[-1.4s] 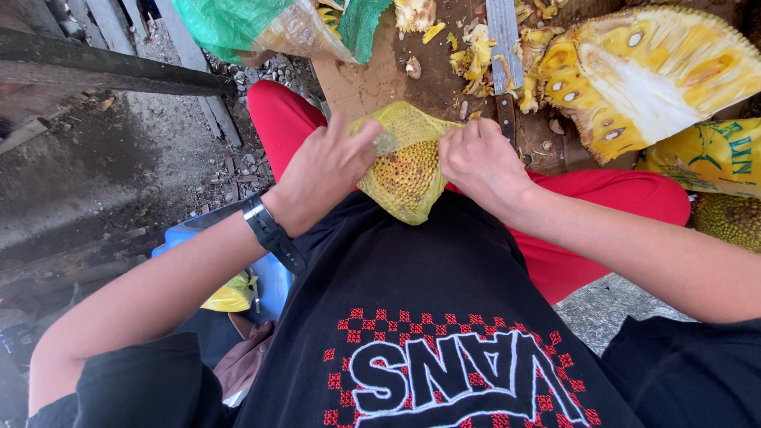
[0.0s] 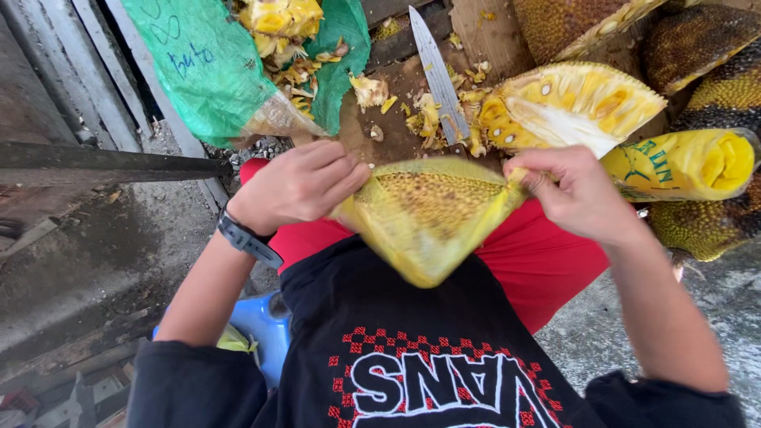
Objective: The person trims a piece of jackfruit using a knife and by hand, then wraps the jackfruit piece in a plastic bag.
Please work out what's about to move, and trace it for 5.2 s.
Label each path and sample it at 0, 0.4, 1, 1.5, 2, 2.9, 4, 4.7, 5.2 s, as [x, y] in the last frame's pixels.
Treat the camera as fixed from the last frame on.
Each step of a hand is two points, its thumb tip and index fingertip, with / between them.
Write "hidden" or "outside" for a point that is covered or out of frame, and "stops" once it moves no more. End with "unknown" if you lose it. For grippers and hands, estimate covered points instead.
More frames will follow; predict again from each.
jackfruit piece in a yellow plastic bag: [428, 216] [431, 89] [441, 174] [421, 175] [461, 110] [448, 206] [440, 189] [452, 215] [454, 188]
left hand: [360, 181]/[367, 157] [431, 174]/[440, 175] [365, 154]/[381, 144] [409, 145]/[415, 138] [419, 168]/[426, 155] [399, 173]/[414, 166] [409, 204]/[401, 165] [438, 214]/[406, 185] [370, 109]/[354, 69]
right hand: [522, 173]/[511, 176] [415, 97]/[415, 85] [529, 140]/[520, 141] [522, 210]/[511, 199] [500, 92]/[491, 74] [524, 174]/[509, 162] [517, 156]/[508, 144] [505, 227]/[466, 178] [517, 207]/[488, 167]

